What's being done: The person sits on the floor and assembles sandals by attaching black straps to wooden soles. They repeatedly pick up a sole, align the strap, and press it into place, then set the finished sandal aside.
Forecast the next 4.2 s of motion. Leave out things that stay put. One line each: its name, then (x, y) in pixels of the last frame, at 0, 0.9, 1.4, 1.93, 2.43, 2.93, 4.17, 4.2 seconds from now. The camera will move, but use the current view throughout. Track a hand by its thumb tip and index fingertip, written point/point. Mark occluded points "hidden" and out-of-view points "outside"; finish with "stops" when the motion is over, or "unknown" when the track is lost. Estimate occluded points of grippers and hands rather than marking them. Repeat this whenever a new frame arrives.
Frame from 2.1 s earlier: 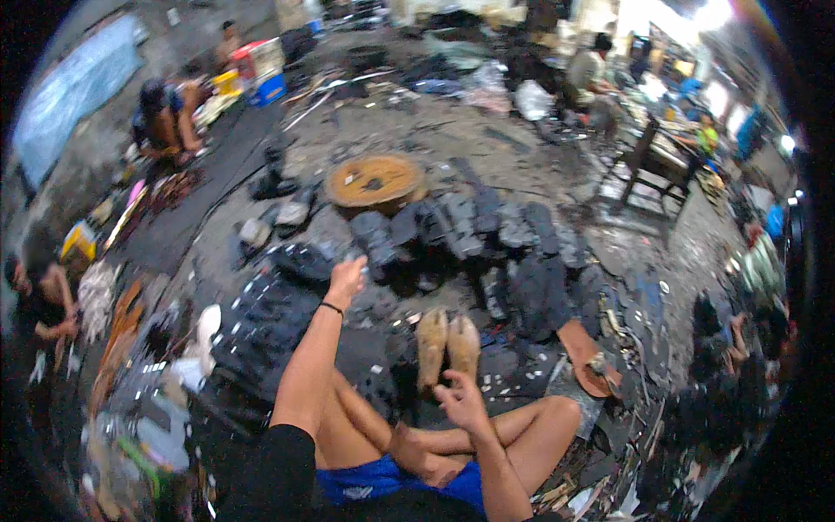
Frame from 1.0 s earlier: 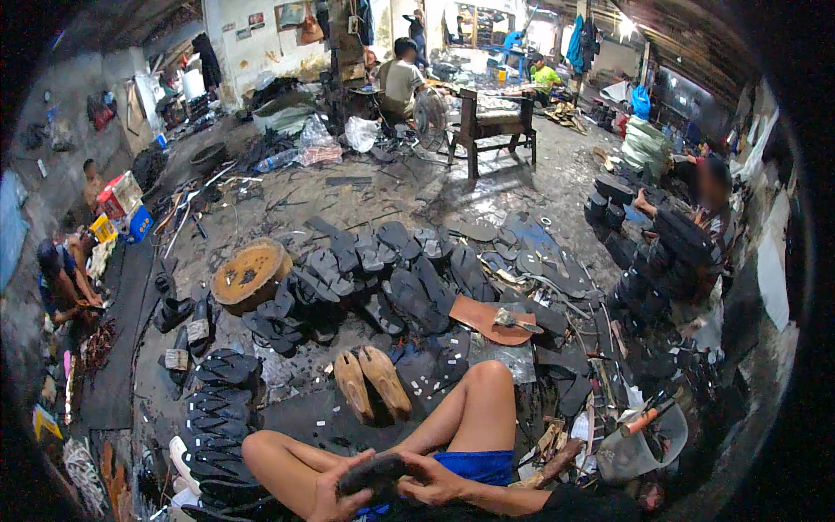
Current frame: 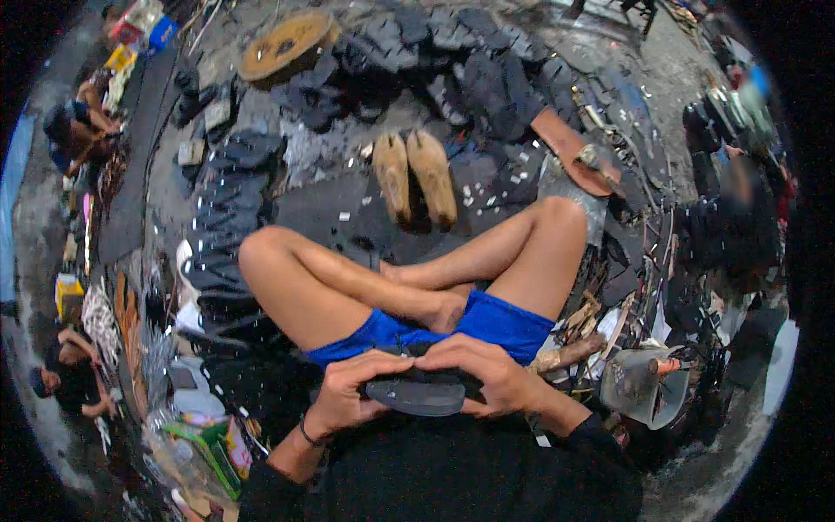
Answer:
black flip-flop sandal: (417, 390) (410, 388) (411, 387) (410, 386) (346, 326) (348, 271) (345, 304) (341, 299)
wooden shoe last: (393, 177) (393, 177) (393, 177) (393, 177) (393, 177) (412, 205) (361, 301) (357, 293)
left hand: (402, 392)/(406, 359) (411, 411)/(425, 361) (411, 413)/(427, 373) (410, 409)/(415, 373) (362, 337)/(357, 319) (346, 270)/(372, 255) (325, 312)/(358, 286) (324, 307)/(355, 282)
right hand: (448, 402)/(423, 357) (440, 405)/(430, 368) (438, 401)/(432, 365) (439, 399)/(433, 365) (395, 263)/(402, 225) (446, 230)/(427, 221) (387, 348)/(390, 301) (384, 344)/(389, 297)

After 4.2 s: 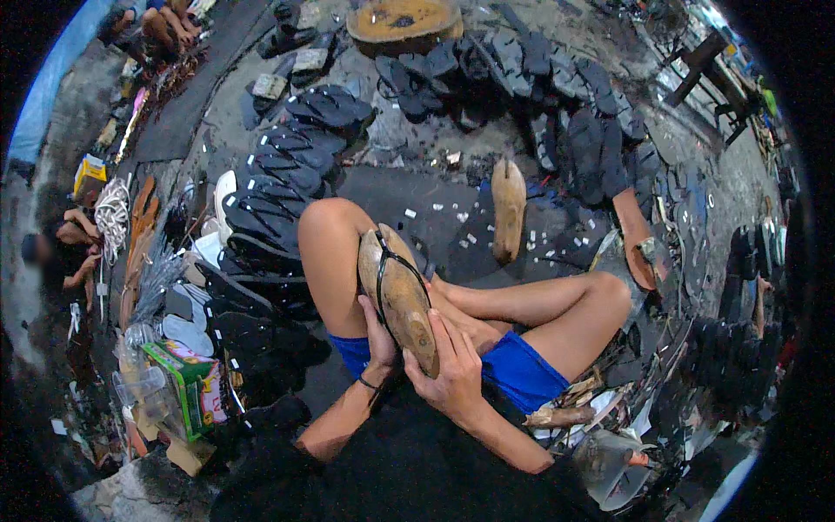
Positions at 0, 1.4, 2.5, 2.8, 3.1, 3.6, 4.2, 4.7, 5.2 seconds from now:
black flip-flop sandal: (389, 303) (469, 362) (493, 371) (528, 334) (459, 309) (458, 315) (465, 322) stops
wooden shoe last: (402, 300) (465, 384) (525, 405) (575, 367) hidden hidden hidden hidden hidden
left hand: (362, 301)/(398, 285) (381, 479)/(419, 341) (444, 416)/(433, 434) (452, 412)/(462, 349) (426, 369)/(425, 317) (410, 353)/(423, 327) (429, 374)/(424, 336) (424, 358)/(427, 328) (430, 364)/(426, 332)
right hand: (416, 360)/(439, 319) (452, 415)/(425, 403) (552, 438)/(510, 380) (507, 411)/(523, 335) (429, 368)/(458, 316) (431, 370)/(455, 323) (433, 376)/(457, 327) stops

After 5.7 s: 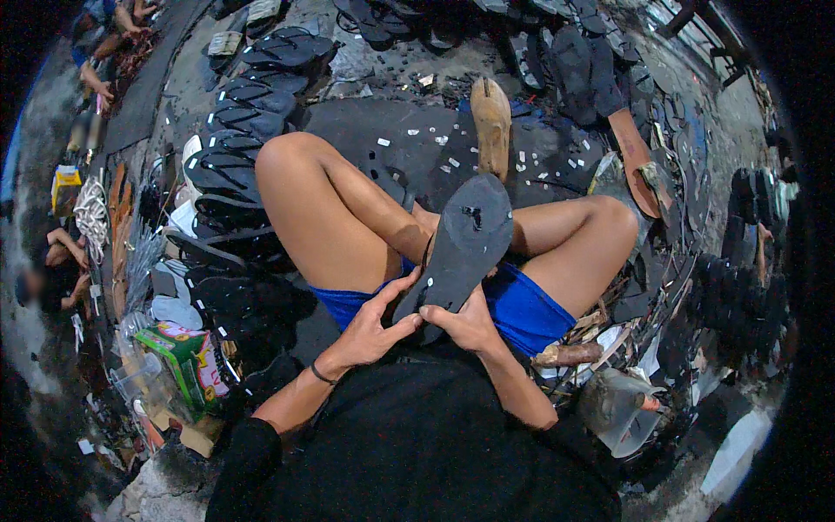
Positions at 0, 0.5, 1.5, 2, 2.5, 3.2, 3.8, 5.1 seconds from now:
black flip-flop sandal: (461, 253) (452, 232) (427, 175) (453, 149) (382, 84) hidden hidden hidden
black flip-flop sandal: hidden hidden hidden hidden hidden (611, 77) (455, 246) (418, 224)
left hand: (419, 322)/(417, 272) (407, 328)/(408, 264) (385, 130)/(473, 138) (440, 207)/(440, 192) (393, 123)/(384, 118) (368, 61)/(347, 41) (440, 258)/(452, 196) (421, 271)/(432, 241)
right hand: (425, 311)/(444, 263) (435, 321)/(485, 240) (503, 130)/(509, 93) (510, 126)/(521, 108) (490, 123)/(494, 123) (611, 96)/(620, 88) (487, 294)/(505, 247) (452, 277)/(461, 212)

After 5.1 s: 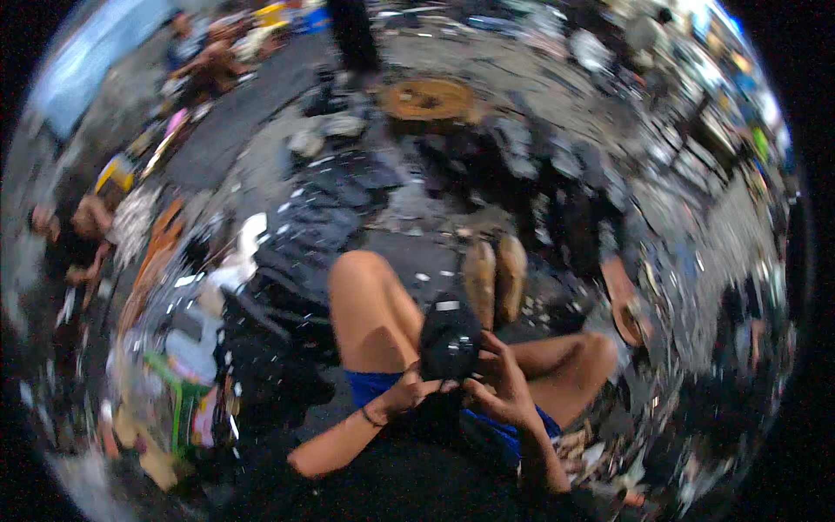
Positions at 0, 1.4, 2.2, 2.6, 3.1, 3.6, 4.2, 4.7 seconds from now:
black flip-flop sandal: (449, 342) (402, 336) (445, 351) (408, 325) (411, 345) (401, 331) (438, 318) (484, 384)
wooden shoe last: (510, 275) (411, 336) (439, 345) (426, 329) (419, 354) (413, 343) (485, 342) (518, 407)
left hand: (444, 377)/(455, 358) (397, 323)/(434, 311) (458, 353)/(424, 310) (412, 344)/(417, 330) (445, 324)/(452, 326) (449, 321)/(453, 322) (454, 356)/(455, 357) (454, 417)/(455, 412)
right hand: (468, 384)/(482, 339) (419, 384)/(440, 348) (464, 374)/(482, 321) (433, 414)/(467, 365) (441, 398)/(415, 391) (419, 393)/(406, 389) (457, 409)/(471, 354) (491, 417)/(483, 388)

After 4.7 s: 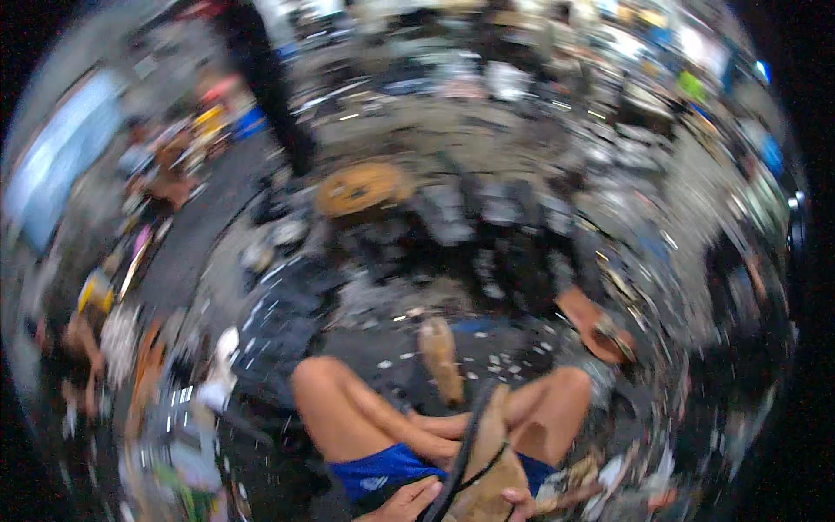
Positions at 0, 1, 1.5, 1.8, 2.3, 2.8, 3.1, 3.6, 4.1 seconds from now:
black flip-flop sandal: (463, 450) (444, 444) (443, 447) (438, 391) (371, 346) (429, 385) (249, 399) stops
black flip-flop sandal: (530, 274) (530, 274) (530, 274) (530, 274) (530, 274) (530, 274) (523, 263) (485, 277) (429, 474)
wooden shoe last: (492, 467) hidden hidden (495, 390) (477, 389) (505, 364) stops
left hand: (431, 489)/(436, 483) (427, 480)/(422, 442) (434, 477)/(426, 448) (428, 412)/(414, 358) (318, 314)/(373, 304) (425, 376)/(444, 373) (241, 370)/(237, 355) (384, 347)/(353, 316) (418, 479)/(423, 442)
right hand: (464, 483)/(458, 457) (447, 470)/(457, 442) (439, 464)/(448, 439) (485, 428)/(500, 404) (487, 406)/(502, 381) (429, 343)/(430, 330) (514, 289)/(531, 273) (480, 329)/(492, 321) (445, 487)/(431, 455)

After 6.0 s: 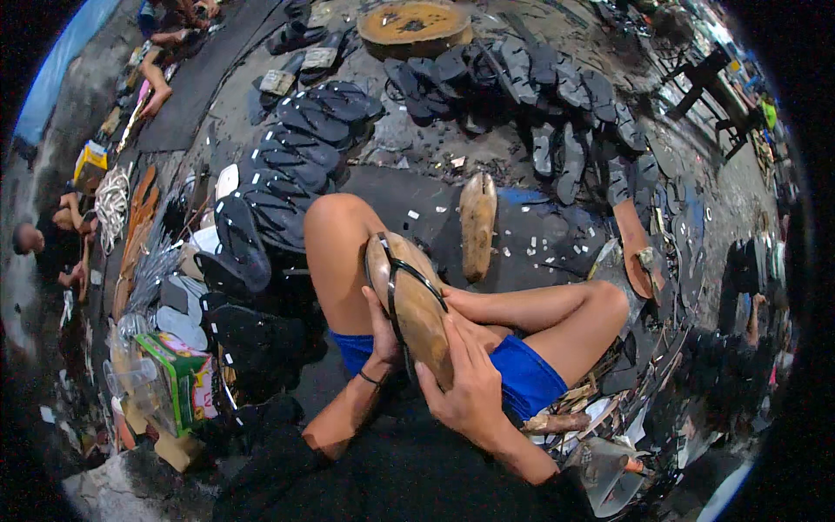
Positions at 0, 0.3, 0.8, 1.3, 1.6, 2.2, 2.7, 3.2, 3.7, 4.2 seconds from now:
black flip-flop sandal: (402, 313) (395, 277) (419, 277) (405, 254) (425, 344) (428, 305) (472, 280) (494, 366) (549, 340) (463, 301)
wooden shoe last: (414, 308) (407, 276) (492, 312) (478, 299) (479, 366) (460, 330) (536, 311) (555, 388) (611, 372) hidden
left hand: (363, 283)/(428, 270) (362, 269)/(404, 255) (401, 293)/(438, 275) (392, 296)/(412, 251) (380, 397)/(425, 320) (407, 420)/(435, 304) (505, 384)/(478, 272) (468, 402)/(451, 415) (475, 382)/(479, 354) (422, 356)/(424, 313)
right hand: (428, 367)/(457, 321) (411, 334)/(441, 292) (449, 322)/(484, 270) (423, 370)/(470, 306) (464, 377)/(437, 360) (462, 362)/(452, 348) (498, 413)/(493, 308) (556, 429)/(522, 375) (537, 413)/(542, 344) (431, 348)/(447, 314)

